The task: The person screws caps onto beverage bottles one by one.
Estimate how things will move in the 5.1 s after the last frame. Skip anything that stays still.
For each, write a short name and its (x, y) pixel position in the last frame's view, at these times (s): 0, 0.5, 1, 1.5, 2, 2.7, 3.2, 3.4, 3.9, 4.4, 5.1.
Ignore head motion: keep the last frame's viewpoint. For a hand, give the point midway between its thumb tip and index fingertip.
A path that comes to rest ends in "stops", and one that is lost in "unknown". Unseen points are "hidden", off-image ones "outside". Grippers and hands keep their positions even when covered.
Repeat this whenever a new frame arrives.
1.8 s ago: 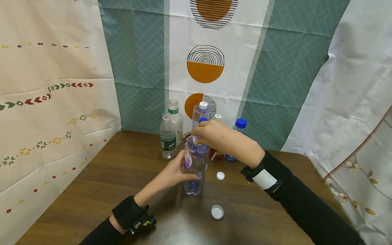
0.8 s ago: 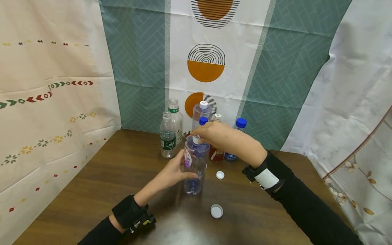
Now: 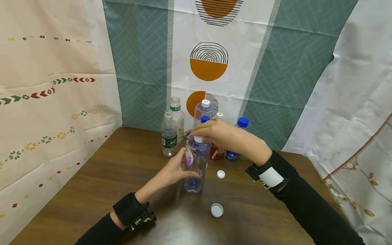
purple-tinted bottle with pink label: (196, 165) (196, 165) (197, 165) (197, 163) (194, 160) (190, 148) (191, 144) stops
white cap with red print: (198, 138) (199, 139) (200, 138) (200, 136) (197, 133) (191, 122) (193, 119) stops
left hand: (194, 161) (194, 161) (195, 162) (194, 162) (191, 159) (186, 147) (187, 143) (186, 144) (166, 159) (158, 131) (167, 133)
right hand: (195, 139) (196, 140) (199, 140) (217, 173) (223, 184) (226, 186) (226, 187) (224, 188) stops

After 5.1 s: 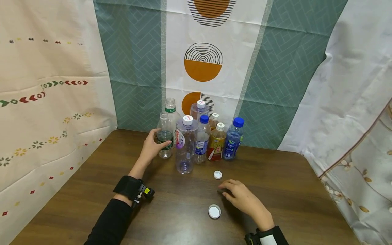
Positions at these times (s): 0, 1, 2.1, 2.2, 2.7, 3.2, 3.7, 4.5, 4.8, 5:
small water bottle with dark green label: (165, 136) (161, 124) (204, 167) stops
small white cap with green print: (217, 175) (217, 175) (217, 175) (217, 175) (217, 175) (217, 175) (217, 176) (219, 166) (222, 156) (221, 150)
left hand: (163, 135) (160, 126) (204, 167) stops
right hand: (220, 191) (220, 191) (221, 192) (221, 192) (221, 186) (213, 176) (215, 179) (215, 167) (215, 157) (216, 151)

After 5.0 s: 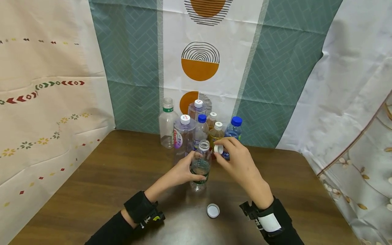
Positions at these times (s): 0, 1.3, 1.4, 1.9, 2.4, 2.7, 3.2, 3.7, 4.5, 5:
small white cap with green print: (219, 149) (203, 138) (204, 139) (204, 142) stops
right hand: (213, 150) (201, 143) (202, 143) (202, 145) (200, 142) (200, 147) stops

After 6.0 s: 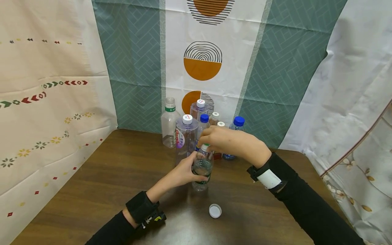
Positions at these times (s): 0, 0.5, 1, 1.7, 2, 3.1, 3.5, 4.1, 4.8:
small water bottle with dark green label: (202, 167) (203, 168) (202, 168) (202, 167) (203, 167) (202, 167) (202, 167) (203, 167) (192, 165)
small white cap with green print: (206, 146) (206, 146) (205, 145) (205, 146) (205, 146) (205, 146) (206, 145) (206, 145) (195, 138)
left hand: (204, 168) (204, 168) (204, 168) (204, 168) (204, 168) (204, 168) (204, 169) (204, 168) (192, 162)
right hand: (202, 151) (202, 150) (200, 148) (201, 147) (202, 147) (200, 147) (206, 150) (217, 180) (215, 190)

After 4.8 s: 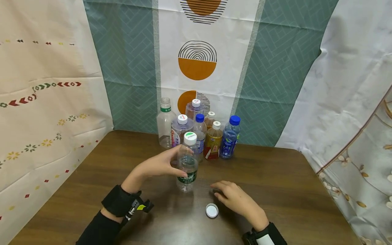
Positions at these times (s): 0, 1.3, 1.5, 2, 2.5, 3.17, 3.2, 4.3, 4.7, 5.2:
small water bottle with dark green label: (187, 165) (160, 137) (162, 139) (167, 137) stops
small white cap with green print: (190, 138) (156, 113) (161, 116) (168, 115) stops
clear wide-mouth bottle with green neck band: (165, 124) (165, 124) (165, 124) (165, 124) (165, 124) (165, 124) (165, 124) (160, 123) (155, 123) (136, 131)
left hand: (188, 163) (159, 135) (163, 136) (167, 136) (166, 137) (156, 130) (155, 128) (159, 119) (153, 119) (135, 126)

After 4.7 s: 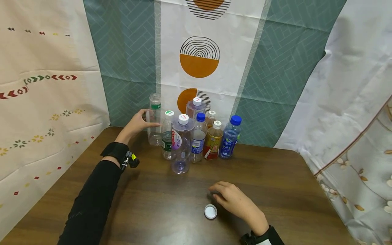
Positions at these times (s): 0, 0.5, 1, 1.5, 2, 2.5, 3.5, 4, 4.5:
clear wide-mouth bottle with green neck band: (156, 121) (137, 130) (149, 157) (182, 166) (196, 163) (204, 167) stops
left hand: (152, 117) (134, 124) (146, 152) (181, 162) (196, 159) (204, 161) stops
right hand: (210, 193) (209, 194) (209, 194) (210, 195) (211, 196) (209, 200) (205, 215) (206, 213) (201, 210)

